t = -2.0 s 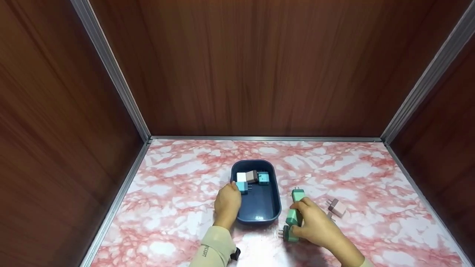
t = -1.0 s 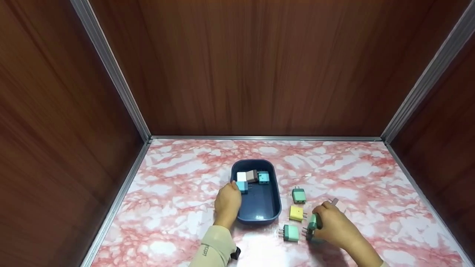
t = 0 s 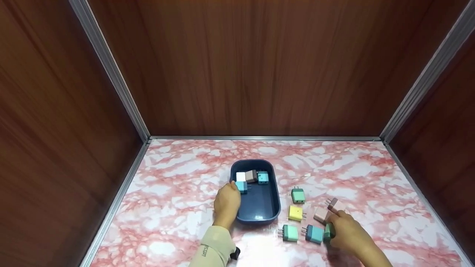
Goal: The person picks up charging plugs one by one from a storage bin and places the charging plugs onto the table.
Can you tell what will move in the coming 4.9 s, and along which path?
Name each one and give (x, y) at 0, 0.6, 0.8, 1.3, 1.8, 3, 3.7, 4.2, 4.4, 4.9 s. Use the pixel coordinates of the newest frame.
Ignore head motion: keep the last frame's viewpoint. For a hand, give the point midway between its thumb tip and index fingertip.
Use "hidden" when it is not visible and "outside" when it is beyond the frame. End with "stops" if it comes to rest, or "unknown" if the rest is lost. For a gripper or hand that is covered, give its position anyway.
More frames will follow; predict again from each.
green charging plug: (329, 231) (332, 235) (334, 236) (336, 235) (336, 234) (340, 235) stops
right hand: (334, 231) (337, 236) (337, 236) (339, 234) (338, 232) (314, 181) (281, 168) (267, 170) (263, 173) (254, 175)

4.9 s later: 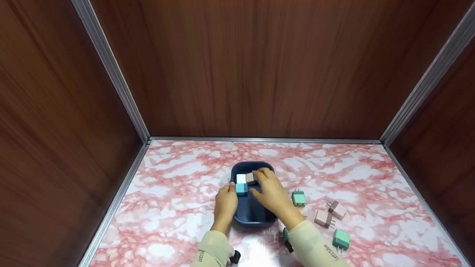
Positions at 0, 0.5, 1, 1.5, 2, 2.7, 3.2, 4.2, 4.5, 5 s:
right hand: (255, 177) (250, 183) (247, 186) (246, 186) (244, 187) (245, 187) (247, 188) (246, 193) stops

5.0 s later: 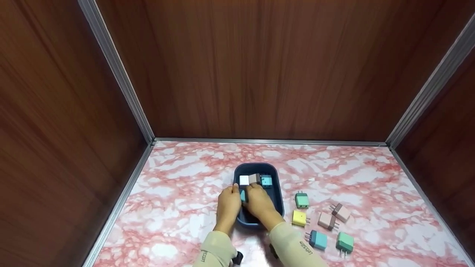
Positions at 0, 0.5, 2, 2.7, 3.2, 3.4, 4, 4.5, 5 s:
blue charging plug: (243, 196) (246, 195) (254, 197) (267, 189) (277, 188) (282, 185) (296, 184) (305, 186) (311, 187)
right hand: (249, 194) (252, 193) (258, 194) (269, 187) (279, 184) (284, 183) (298, 182) (307, 183) (313, 183)

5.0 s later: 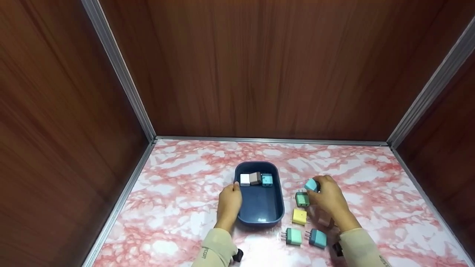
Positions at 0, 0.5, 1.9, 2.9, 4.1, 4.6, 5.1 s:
blue charging plug: (312, 185) (316, 187) (314, 195) stops
right hand: (314, 182) (318, 184) (316, 191) (316, 193) (315, 185) (309, 179) (294, 177)

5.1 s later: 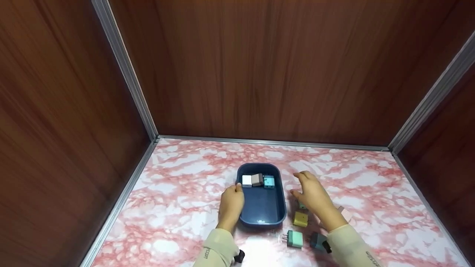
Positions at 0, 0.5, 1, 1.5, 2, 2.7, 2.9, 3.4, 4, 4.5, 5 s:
right hand: (296, 179) (280, 177) (270, 177) (264, 177) (263, 174) (261, 174) (261, 178) stops

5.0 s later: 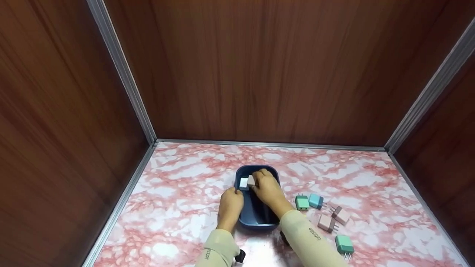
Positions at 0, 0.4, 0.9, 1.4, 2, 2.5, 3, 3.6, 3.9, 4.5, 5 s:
pink charging plug: (252, 181) (254, 181) (257, 184) (261, 189) (263, 195) (266, 201) (266, 209) (267, 220) (266, 227) (265, 238) (266, 245)
right hand: (257, 179) (259, 180) (261, 181) (264, 187) (265, 193) (269, 199) (268, 207) (269, 219) (269, 225) (268, 237) (269, 242)

